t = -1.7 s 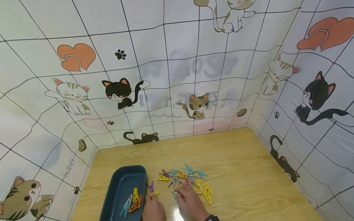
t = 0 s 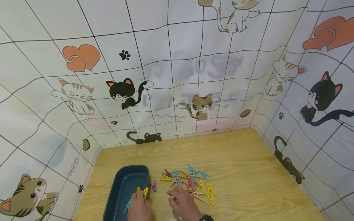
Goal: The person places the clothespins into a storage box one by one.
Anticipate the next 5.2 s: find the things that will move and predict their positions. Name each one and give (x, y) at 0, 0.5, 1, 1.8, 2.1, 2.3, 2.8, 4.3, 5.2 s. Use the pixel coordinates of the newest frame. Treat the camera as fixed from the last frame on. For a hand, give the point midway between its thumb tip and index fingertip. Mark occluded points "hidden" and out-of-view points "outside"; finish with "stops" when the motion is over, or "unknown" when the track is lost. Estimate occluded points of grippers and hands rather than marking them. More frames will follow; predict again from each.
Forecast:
yellow clothespin: (146, 192) (136, 200) hidden hidden (134, 208) stops
left hand: (146, 199) (137, 209) unknown
right hand: (170, 197) (164, 200) (163, 202) (174, 194) (179, 191) (181, 191) (184, 193) (175, 195) (174, 195)

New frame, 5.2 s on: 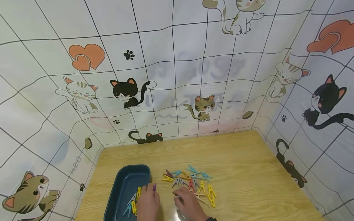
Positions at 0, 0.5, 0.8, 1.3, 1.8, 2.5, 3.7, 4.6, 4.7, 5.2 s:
purple clothespin: (154, 188) (141, 196) (139, 201) hidden hidden (140, 216) stops
yellow clothespin: (167, 178) (167, 178) (167, 178) (167, 178) (167, 178) (167, 178) (169, 182) (158, 176) (156, 175) (143, 177)
left hand: (156, 192) (142, 200) (141, 204) (143, 201) (159, 192) (171, 186) (169, 186) (158, 181) (156, 180) (144, 182)
right hand: (175, 196) (169, 200) (168, 202) (170, 202) (178, 196) (186, 189) (185, 191) (175, 194) (174, 195) (171, 197)

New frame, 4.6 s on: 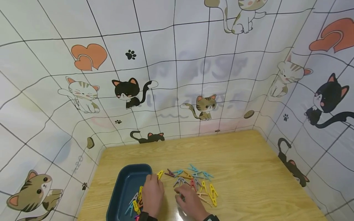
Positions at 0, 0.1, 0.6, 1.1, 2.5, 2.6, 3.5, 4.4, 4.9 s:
yellow clothespin: (160, 175) (157, 174) (145, 176) (146, 182) (147, 188) stops
left hand: (160, 180) (158, 179) (145, 181) (146, 188) (174, 180) (174, 179) (174, 178) (171, 179) (170, 178)
right hand: (177, 193) (176, 194) (172, 196) (172, 197) (185, 184) (186, 184) (182, 183) (180, 182) (186, 178)

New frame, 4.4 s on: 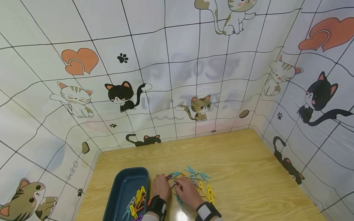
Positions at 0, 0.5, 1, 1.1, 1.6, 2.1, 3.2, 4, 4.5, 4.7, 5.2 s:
maroon clothespin: (169, 177) (167, 174) (152, 177) (149, 178) (137, 188) (131, 196) (127, 200) stops
left hand: (167, 181) (166, 181) (152, 184) (149, 186) (137, 198) (130, 204) (163, 190) (181, 200) (183, 206) (182, 208) (178, 207)
right hand: (177, 184) (182, 180) (184, 183) (183, 184) (168, 193) (160, 201) (185, 185) (194, 190) (190, 195) (188, 197) (186, 198)

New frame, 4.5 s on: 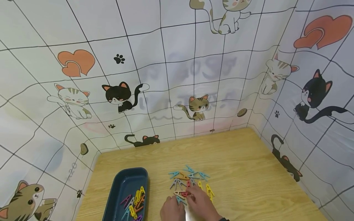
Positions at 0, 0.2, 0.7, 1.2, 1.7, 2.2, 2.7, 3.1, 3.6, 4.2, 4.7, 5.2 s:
light blue clothespin: (180, 200) (180, 200) (178, 200) (164, 196) (145, 194) (133, 198) (134, 200) (134, 201) stops
left hand: (182, 206) (181, 207) (177, 207) (163, 203) (144, 203) (133, 207) (135, 202) (150, 192) (168, 195) (175, 195) (171, 188) (172, 189)
right hand: (188, 195) (187, 196) (184, 197) (178, 194) (167, 196) (160, 202) (162, 202) (173, 195) (188, 192) (189, 193) (184, 188) (178, 186)

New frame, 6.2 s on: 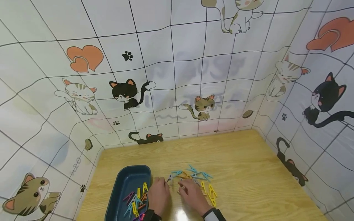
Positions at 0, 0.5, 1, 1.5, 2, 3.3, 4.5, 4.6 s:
gray clothespin: (170, 178) (154, 180) (144, 185) hidden hidden (140, 201) stops
beige clothespin: hidden hidden hidden hidden hidden (184, 193) (179, 188) (178, 188)
left hand: (168, 184) (152, 187) (141, 193) (139, 197) (151, 186) (186, 198) (179, 198) (178, 197)
right hand: (180, 186) (175, 187) (168, 194) (166, 196) (174, 189) (193, 189) (191, 190) (191, 190)

